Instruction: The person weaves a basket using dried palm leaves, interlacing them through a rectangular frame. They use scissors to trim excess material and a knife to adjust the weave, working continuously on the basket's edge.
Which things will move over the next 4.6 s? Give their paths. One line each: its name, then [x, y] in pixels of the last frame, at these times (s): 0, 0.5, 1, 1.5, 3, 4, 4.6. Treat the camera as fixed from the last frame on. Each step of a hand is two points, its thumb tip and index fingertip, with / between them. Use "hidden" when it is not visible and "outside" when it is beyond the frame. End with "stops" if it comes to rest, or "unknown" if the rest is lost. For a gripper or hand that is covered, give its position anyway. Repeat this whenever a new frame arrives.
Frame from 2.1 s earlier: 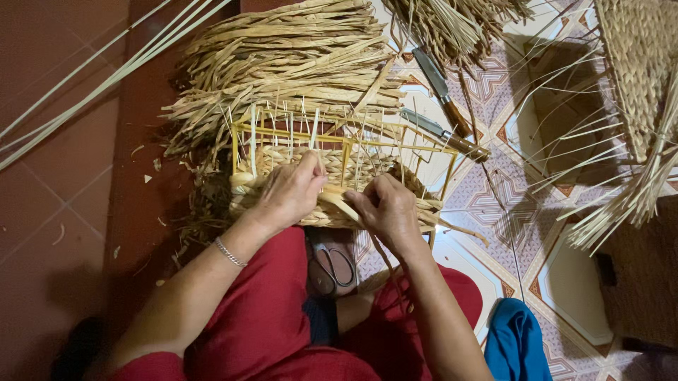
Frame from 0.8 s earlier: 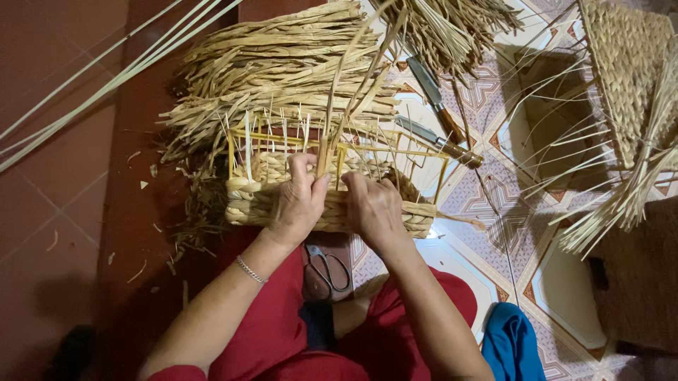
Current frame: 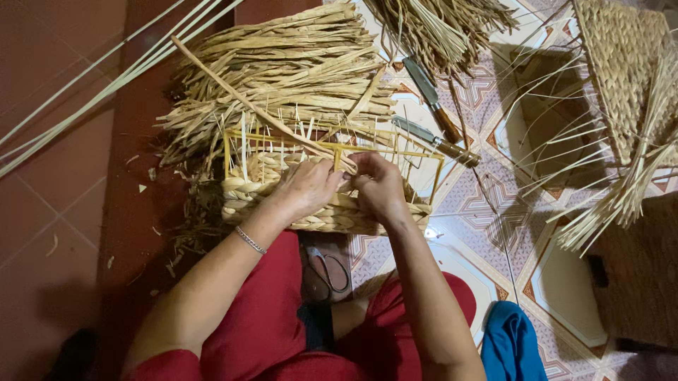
rectangular woven basket on a yellow frame: [326, 183] [326, 184] [327, 184] [327, 182] [314, 185] stops
left hand: [339, 169]/[331, 184] [330, 173]/[326, 183] [332, 176]/[327, 182] [334, 176]/[331, 183] [320, 170]/[311, 187] [335, 184]/[332, 187] [335, 223]/[337, 195]
right hand: [358, 179]/[354, 158] [345, 181]/[350, 171] [351, 192]/[350, 190] [386, 189]/[380, 203] [480, 209]/[459, 209] [355, 221]/[358, 215] [374, 190]/[374, 186]

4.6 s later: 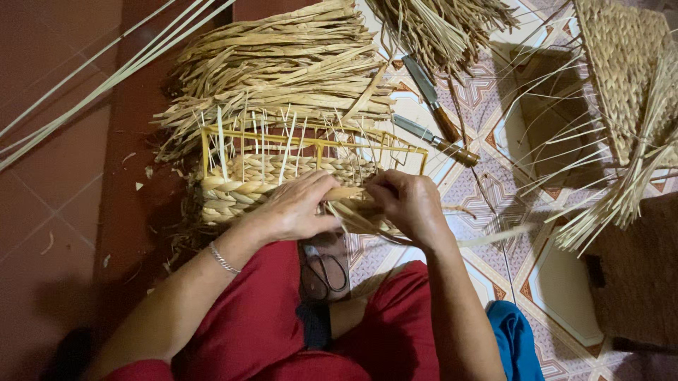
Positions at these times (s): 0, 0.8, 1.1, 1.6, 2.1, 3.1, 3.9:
rectangular woven basket on a yellow frame: [309, 182] [306, 180] [305, 180] [299, 190] [293, 199] [308, 182] [309, 180]
dried palm leaf strip: [367, 93] [367, 93] [367, 93] [367, 93] [367, 95] [440, 237] [399, 210]
left hand: [333, 222]/[335, 195] [318, 195]/[321, 197] [323, 185]/[321, 185] [320, 193]/[324, 186] [306, 227]/[311, 219] [365, 273]/[363, 232] [327, 185]/[327, 171]
right hand: [373, 189]/[373, 185] [341, 190]/[363, 195] [347, 196]/[367, 198] [443, 160]/[440, 161] [388, 118]/[352, 104] [467, 223]/[457, 225] [365, 200]/[368, 196]

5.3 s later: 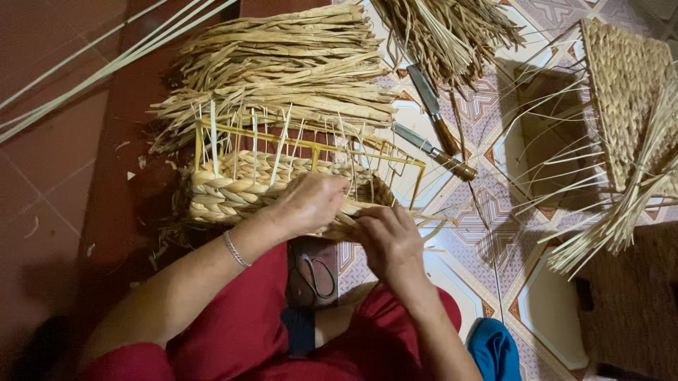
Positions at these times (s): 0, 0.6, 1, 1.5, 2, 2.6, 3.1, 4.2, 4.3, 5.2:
dried palm leaf strip: [397, 217] [440, 212] hidden hidden hidden hidden hidden hidden hidden hidden
left hand: [336, 193]/[342, 195] [322, 201]/[333, 209] [344, 204]/[338, 204] [329, 212]/[331, 204] [329, 189]/[331, 180] [347, 198]/[341, 202] [347, 197]/[338, 209] [353, 237]/[345, 221] [356, 228]/[344, 218] [346, 190]/[343, 185]
right hand: [358, 228]/[360, 220] [379, 201]/[369, 187] [379, 207]/[376, 211] [352, 200]/[373, 202] [373, 225]/[380, 226] [365, 248]/[363, 239] [370, 240]/[371, 229] [381, 215]/[387, 218] [382, 208]/[386, 218] [372, 232]/[384, 231]

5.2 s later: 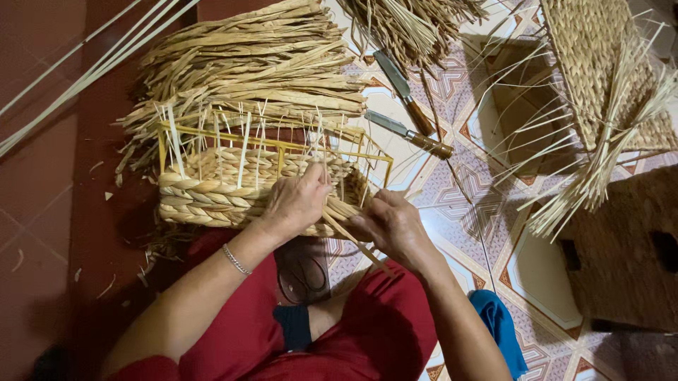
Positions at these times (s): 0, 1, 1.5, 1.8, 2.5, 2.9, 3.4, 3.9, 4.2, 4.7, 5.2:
left hand: [328, 183]/[324, 179] [328, 211]/[341, 197] [347, 211]/[337, 214] [333, 213]/[330, 206] [338, 185]/[336, 181] [332, 192]/[339, 188] [349, 229]/[359, 209] [354, 203]/[354, 201] [349, 210]/[347, 204] [352, 194]/[346, 190] [353, 203]/[356, 199]
right hand: [356, 220]/[368, 218] [374, 219]/[381, 208] [377, 209]/[376, 206] [363, 207]/[387, 211] [368, 221]/[373, 212] [368, 242]/[378, 222] [387, 215]/[381, 199] [389, 198]/[389, 210] [368, 208]/[387, 207] [369, 214]/[376, 220] [364, 236]/[378, 220]

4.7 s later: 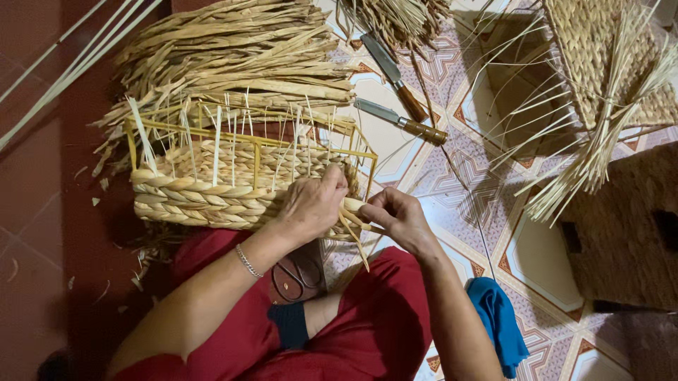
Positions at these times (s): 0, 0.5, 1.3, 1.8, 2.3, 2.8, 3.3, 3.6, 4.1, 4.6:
rectangular woven basket on a yellow frame: [249, 178] [248, 179] [246, 178] [248, 176] [262, 182] [232, 179] [243, 176] [256, 173] [278, 168] [292, 157]
left hand: [345, 187]/[338, 184] [346, 197]/[348, 192] [350, 187]/[347, 176] [357, 188]/[360, 190] [161, 159]/[146, 157] [93, 164]/[102, 169] [112, 164]/[117, 164] [116, 169]/[114, 158] [180, 201]/[165, 187] [195, 199]/[182, 201]
right hand: [363, 207]/[371, 212] [358, 231]/[371, 213] [381, 194]/[382, 185] [372, 178]/[365, 165] [385, 170]/[378, 167] [380, 157]/[383, 153] [411, 165]/[408, 155] [370, 198]/[379, 174] [382, 178]/[383, 185] [405, 150]/[405, 162]

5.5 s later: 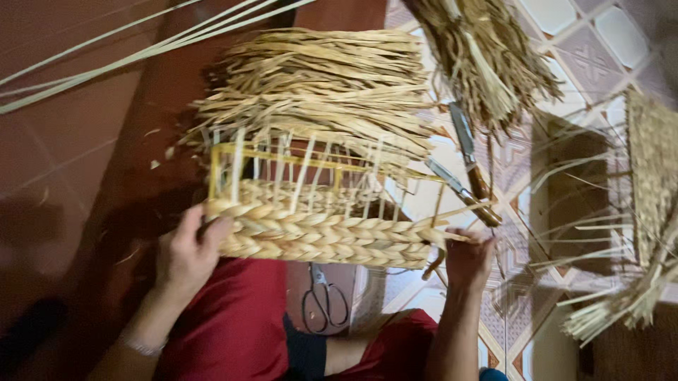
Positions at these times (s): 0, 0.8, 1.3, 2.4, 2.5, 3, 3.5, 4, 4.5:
rectangular woven basket on a yellow frame: [323, 212] [287, 220] [281, 202] [283, 192] [281, 194] [276, 198] [277, 197] [277, 198] [255, 180]
long dried palm leaf strip: hidden hidden [474, 193] [477, 241] [477, 239] [472, 215] [459, 209] [464, 241] [398, 227]
left hand: [226, 223]/[217, 212] [185, 232]/[171, 218] [191, 209]/[176, 197] [372, 203]/[378, 202] [373, 202]/[376, 213] [385, 203]/[381, 204] [376, 207]/[373, 218] [396, 218]/[380, 220] [361, 197]/[355, 209]
right hand: [495, 240]/[467, 234] [399, 180]/[407, 180] [546, 231]/[541, 227] [428, 198]/[426, 189] [421, 200]/[416, 192] [396, 206]/[397, 200] [406, 232]/[416, 222] [409, 219]/[412, 210] [397, 211]/[387, 212]

